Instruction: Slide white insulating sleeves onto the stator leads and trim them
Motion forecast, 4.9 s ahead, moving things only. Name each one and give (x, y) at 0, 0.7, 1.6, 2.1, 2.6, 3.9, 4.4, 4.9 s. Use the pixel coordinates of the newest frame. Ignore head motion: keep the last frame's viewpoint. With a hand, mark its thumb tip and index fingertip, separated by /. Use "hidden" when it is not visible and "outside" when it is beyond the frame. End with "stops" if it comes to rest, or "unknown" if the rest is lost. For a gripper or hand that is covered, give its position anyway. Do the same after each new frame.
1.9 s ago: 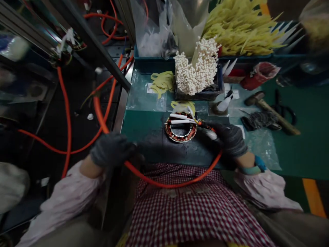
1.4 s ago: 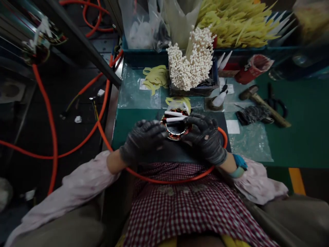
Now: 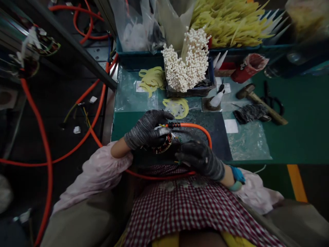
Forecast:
copper-wound stator with orange cable and white sleeves: (161, 140) (155, 137) stops
translucent white curved insulating strip: hidden hidden hidden hidden hidden (155, 101) (151, 96) (145, 99)
left hand: (170, 129)/(172, 118) (156, 112)/(156, 115) (163, 106)/(168, 103) (163, 106)/(162, 106) (161, 107)/(161, 104) (156, 98)/(156, 96) (149, 98)/(151, 89) (143, 97)/(143, 92)
right hand: (179, 157)/(176, 156) (184, 130)/(182, 130) (183, 135)/(183, 135) (182, 136)/(181, 135) (181, 136)/(180, 135) (181, 135)/(180, 134) stops

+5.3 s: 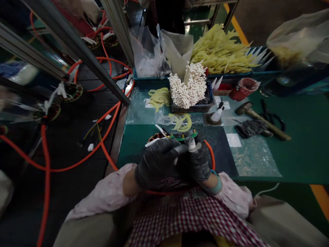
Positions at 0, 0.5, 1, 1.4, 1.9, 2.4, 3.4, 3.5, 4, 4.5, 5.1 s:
copper-wound stator with orange cable and white sleeves: (161, 145) (161, 145) (161, 145) (161, 145) (161, 145) (156, 148) (156, 156) (157, 156) (155, 155) (155, 156) (169, 157)
green curved insulating strip: (185, 139) (185, 140) (183, 146) (183, 147) (187, 149) (163, 152) hidden hidden hidden hidden hidden
translucent white curved insulating strip: (178, 148) (182, 142) (181, 147) (182, 148) (185, 151) (163, 152) hidden hidden hidden hidden hidden
left hand: (178, 152)/(187, 149) (168, 143)/(172, 143) (167, 151)/(172, 145) (161, 152)/(174, 152) (172, 153)/(177, 149) unknown
right hand: (185, 135)/(180, 137) (186, 136)/(181, 134) (178, 145)/(176, 142) (180, 147)/(176, 145) (181, 152)/(177, 146) (164, 160)/(156, 153) (159, 169)/(154, 167) (159, 169)/(153, 167) (158, 169)/(153, 169) (158, 174)/(148, 171) (175, 172)/(173, 163)

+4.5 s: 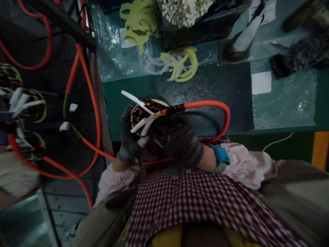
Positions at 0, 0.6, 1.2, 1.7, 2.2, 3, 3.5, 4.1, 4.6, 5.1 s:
copper-wound stator with orange cable and white sleeves: (147, 119) (166, 117) (164, 115) (178, 109) (161, 103) (158, 102) (159, 102) (157, 101) (153, 101) (156, 101)
white cable tie: hidden hidden hidden hidden hidden hidden (182, 106) (164, 104) (166, 121) (166, 110)
left hand: (149, 141)/(131, 108) (164, 139)/(150, 105) (175, 131)/(148, 98) (176, 123)/(168, 89) unknown
right hand: (154, 137)/(142, 136) (174, 134)/(172, 124) (171, 126)/(168, 112) (185, 120)/(178, 112) (168, 113)/(163, 111) (199, 7)/(197, 1) (215, 84)/(205, 88) (166, 112)/(162, 104) (159, 111)/(158, 111) (169, 118)/(164, 121)

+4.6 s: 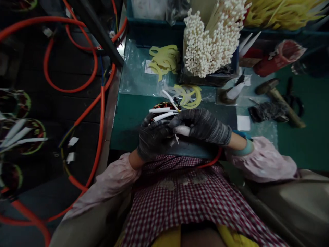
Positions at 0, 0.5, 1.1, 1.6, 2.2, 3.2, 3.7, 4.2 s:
copper-wound stator with orange cable and white sleeves: (164, 119) (167, 120) (165, 120) (159, 122) stops
green curved insulating strip: hidden hidden hidden (166, 127) (167, 123) (170, 122) (169, 122) hidden
white cable tie: (177, 139) (175, 130) (174, 125) hidden hidden hidden hidden hidden
white cable tie: hidden hidden hidden hidden hidden (178, 132) (169, 141) (167, 138)
left hand: (172, 136)/(175, 130) (173, 136)/(176, 131) (175, 137)/(175, 129) (155, 134)/(160, 135) (164, 134)/(163, 130) (164, 137)/(155, 131) (162, 139)/(160, 130) (162, 137)/(158, 130)
right hand: (174, 130)/(170, 129) (177, 137)/(171, 138) (175, 106)/(166, 107) (152, 113)/(139, 106) (188, 61)/(186, 50) (194, 132)/(187, 132) (177, 157)/(169, 152) (155, 120)/(158, 121)

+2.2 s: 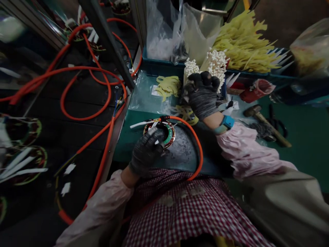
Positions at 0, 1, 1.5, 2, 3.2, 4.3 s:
white cable tie: hidden (179, 146) (170, 154) (168, 151) (164, 149) hidden
left hand: (164, 148)/(164, 144) (164, 151)/(156, 145) (163, 152)/(161, 144) (162, 151)/(159, 144) (164, 152)/(161, 145) (163, 123)/(160, 118)
right hand: (186, 88)/(184, 79) (192, 146)/(186, 146) (178, 171)/(170, 165) (157, 134)/(160, 135) (166, 158)/(164, 159) (211, 131)/(209, 126)

